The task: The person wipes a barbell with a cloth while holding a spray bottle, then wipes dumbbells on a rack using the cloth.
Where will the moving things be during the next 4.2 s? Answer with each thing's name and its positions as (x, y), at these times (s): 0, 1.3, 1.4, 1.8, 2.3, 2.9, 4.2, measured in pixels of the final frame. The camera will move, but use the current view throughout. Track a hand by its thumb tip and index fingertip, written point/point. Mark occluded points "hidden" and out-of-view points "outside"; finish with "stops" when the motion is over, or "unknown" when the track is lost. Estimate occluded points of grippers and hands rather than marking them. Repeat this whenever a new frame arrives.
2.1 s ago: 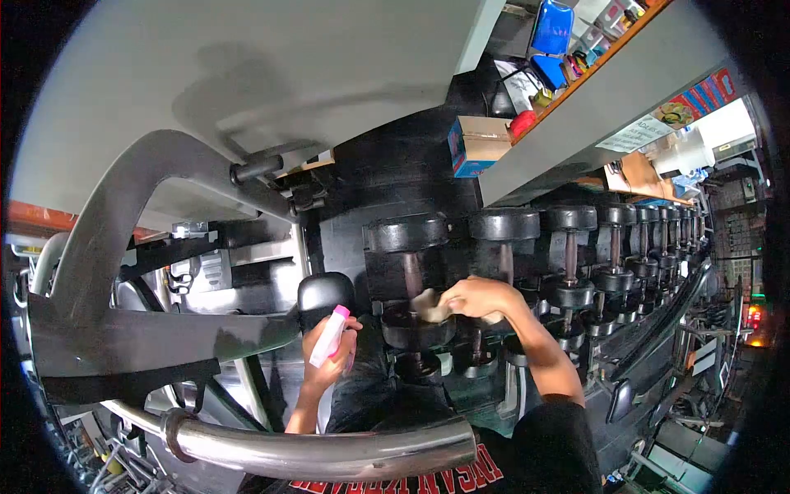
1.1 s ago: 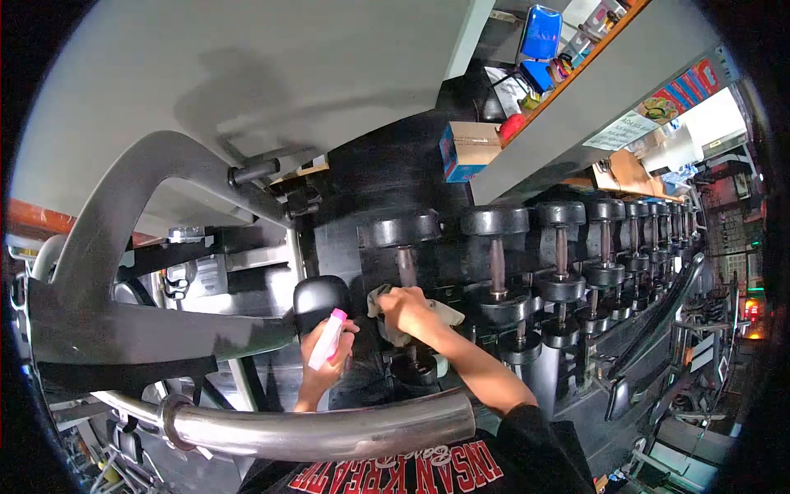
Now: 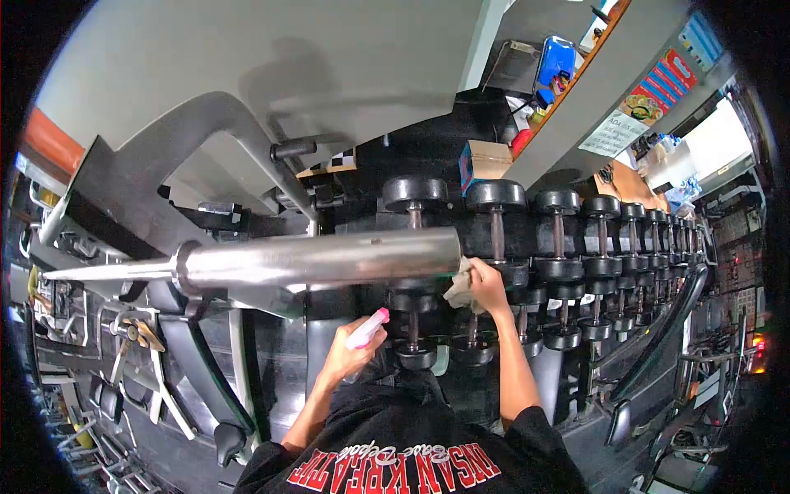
white and pink spray bottle: (367, 331) (354, 353) (359, 355) (345, 357) (349, 349) (330, 353) (331, 364)
beige cleaning cloth: (460, 288) (419, 267) (395, 262) (386, 273) (432, 305) (422, 266) (455, 265)
left hand: (384, 335)/(384, 324) (371, 350)/(370, 341) (373, 353)/(373, 343) (358, 354)/(358, 344) (361, 346)/(362, 337) (343, 350)/(342, 338) (343, 360)/(337, 345)
right hand: (473, 272)/(466, 264) (383, 298)/(378, 292) (378, 303)/(379, 300) (385, 307)/(382, 299) (441, 288)/(439, 283) (424, 286)/(418, 275) (458, 277)/(462, 265)

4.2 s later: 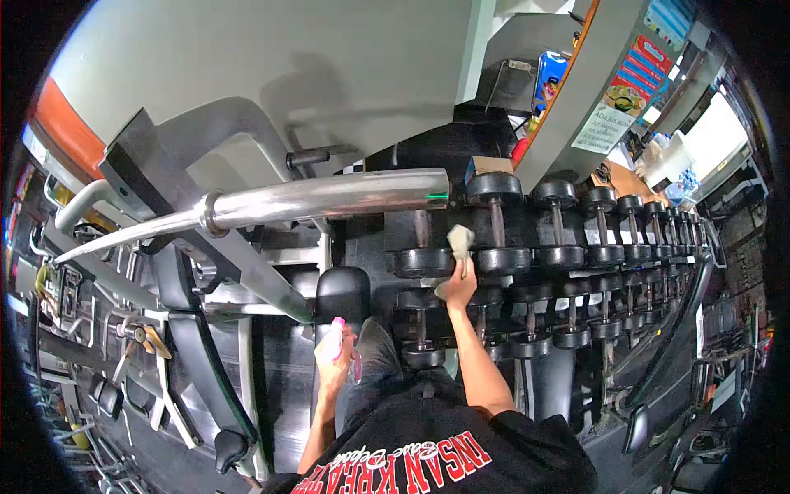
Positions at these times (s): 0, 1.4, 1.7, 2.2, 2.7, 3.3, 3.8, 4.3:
beige cleaning cloth: (458, 251) (414, 290) (410, 292) (452, 294) (386, 277) (480, 269) (424, 253) (454, 268)
left hand: (349, 337)/(344, 322) (343, 341)/(343, 331) (351, 337)/(350, 327) (354, 338)/(353, 327) (345, 340)/(344, 326) (355, 344)/(356, 333) (355, 349)/(354, 338) (348, 355)/(346, 342)
right hand: (462, 261)/(464, 251) (429, 277)/(424, 274) (429, 279)/(417, 273) (459, 294)/(459, 285) (410, 275)/(406, 268) (489, 275)/(491, 261) (433, 273)/(437, 250) (461, 267)/(460, 263)

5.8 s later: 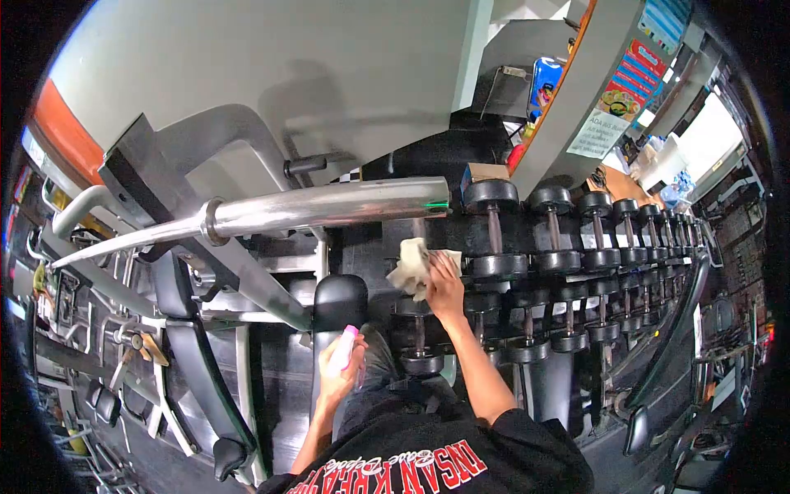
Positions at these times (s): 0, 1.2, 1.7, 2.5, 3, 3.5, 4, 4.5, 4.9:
white and pink spray bottle: (347, 348) (347, 354) (355, 355) (356, 347) (360, 342) (364, 328) (374, 339) (381, 361) (371, 382)
beige cleaning cloth: (416, 267) (445, 288) (409, 254) (434, 259) (441, 257) (390, 260) (433, 260) (430, 325) (445, 347)
left hand: (361, 349)/(362, 339) (363, 354)/(362, 344) (372, 355)/(372, 347) (373, 348)/(374, 340) (377, 344)/(378, 335) (381, 329)/(383, 320) (388, 344)/(389, 335) (395, 367)/(396, 362) (386, 386)/(387, 379)
right hand: (429, 277)/(425, 261) (456, 282)/(450, 280) (380, 275)/(377, 271) (450, 267)/(454, 254) (436, 251)/(441, 250) (388, 263)/(385, 257) (441, 263)/(436, 252) (434, 321)/(437, 319) (452, 338)/(448, 335)

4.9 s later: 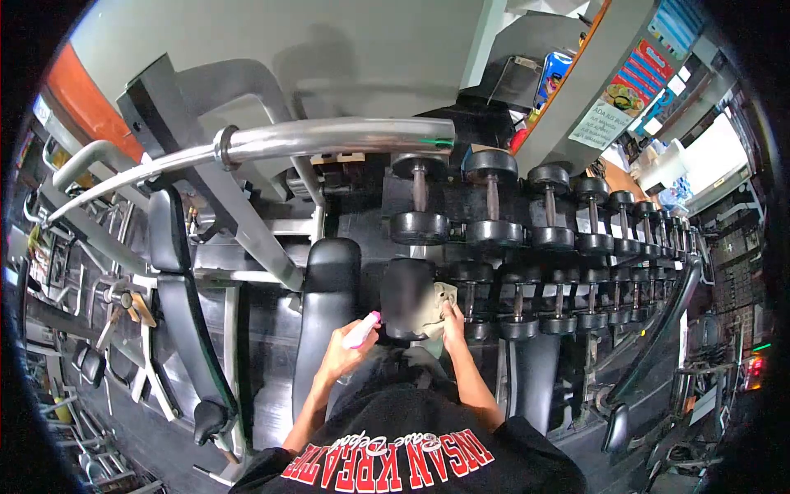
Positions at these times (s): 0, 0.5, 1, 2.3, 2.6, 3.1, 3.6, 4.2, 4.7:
white and pink spray bottle: (362, 331) (362, 354) (377, 323) (398, 338) (401, 361) (400, 368) (402, 367) (387, 368) (377, 367)
beige cleaning cloth: (436, 311) (439, 354) (455, 369) (392, 256) (400, 265) (411, 260) (400, 259) (427, 253) (418, 247)
left hand: (376, 336)/(377, 330) (375, 358)/(376, 353) (391, 323)/(387, 316) (408, 336)/(407, 334) (411, 355)/(410, 352) (408, 363)/(408, 357) (408, 362)/(409, 357) (394, 365)/(394, 356) (385, 365)/(385, 356)
right hand: (443, 302)/(440, 299) (455, 349)/(450, 343) (470, 364)/(467, 359) (378, 283)/(378, 278) (398, 280)/(392, 274) (397, 267)/(392, 260) (391, 271)/(388, 264) (429, 247)/(427, 249) (421, 244)/(423, 241)

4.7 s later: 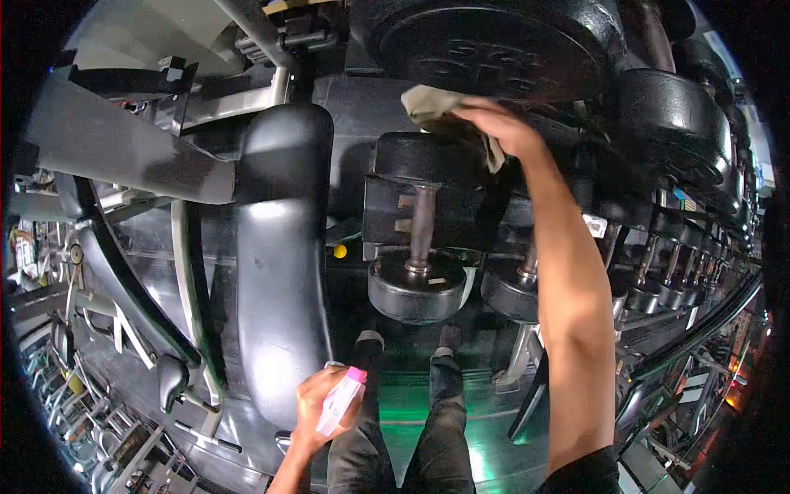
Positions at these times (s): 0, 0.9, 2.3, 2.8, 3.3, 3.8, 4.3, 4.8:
white and pink spray bottle: (341, 401) (317, 431) (355, 486) outside outside (377, 323) (382, 293) (349, 403)
beige cleaning cloth: (444, 115) (462, 227) (495, 336) (558, 459) (591, 411) (569, 348) (531, 325) (456, 207)
left hand: (358, 392)/(358, 377) (340, 421)/(346, 416) (377, 486)/(378, 473) outside outside (394, 321)/(387, 297) (400, 303)/(391, 285) (377, 408)/(374, 388)
right hand: (453, 108)/(455, 104) (482, 210)/(470, 207) (534, 332)/(518, 308) (589, 456)/(579, 436) (625, 406)/(614, 385) (612, 344)/(593, 320) (572, 314)/(554, 293) (445, 222)/(444, 214)

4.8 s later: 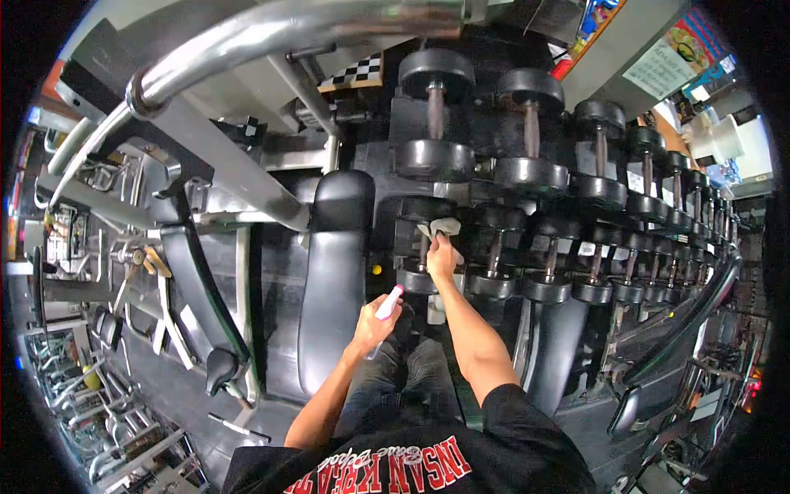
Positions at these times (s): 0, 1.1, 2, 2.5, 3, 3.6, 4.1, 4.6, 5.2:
white and pink spray bottle: (388, 306) (378, 332) (366, 335) (355, 330) (359, 335) (346, 343) stops
beige cleaning cloth: (441, 231) (427, 261) (434, 266) (429, 263) (408, 273) (440, 291) (419, 275) (412, 263) (447, 293)
left hand: (400, 307)/(399, 300) (393, 333)/(392, 325) (379, 335)/(379, 330) (369, 330)/(368, 325) (373, 332)/(373, 326) (361, 340)/(360, 336) stops
right hand: (435, 238)/(435, 235) (438, 259)/(436, 258) (445, 266)/(443, 265) (422, 260)/(422, 258) (396, 295)/(395, 288) (459, 277)/(452, 278) (402, 293)/(398, 285) (391, 295)/(391, 292) (459, 279)/(451, 282)

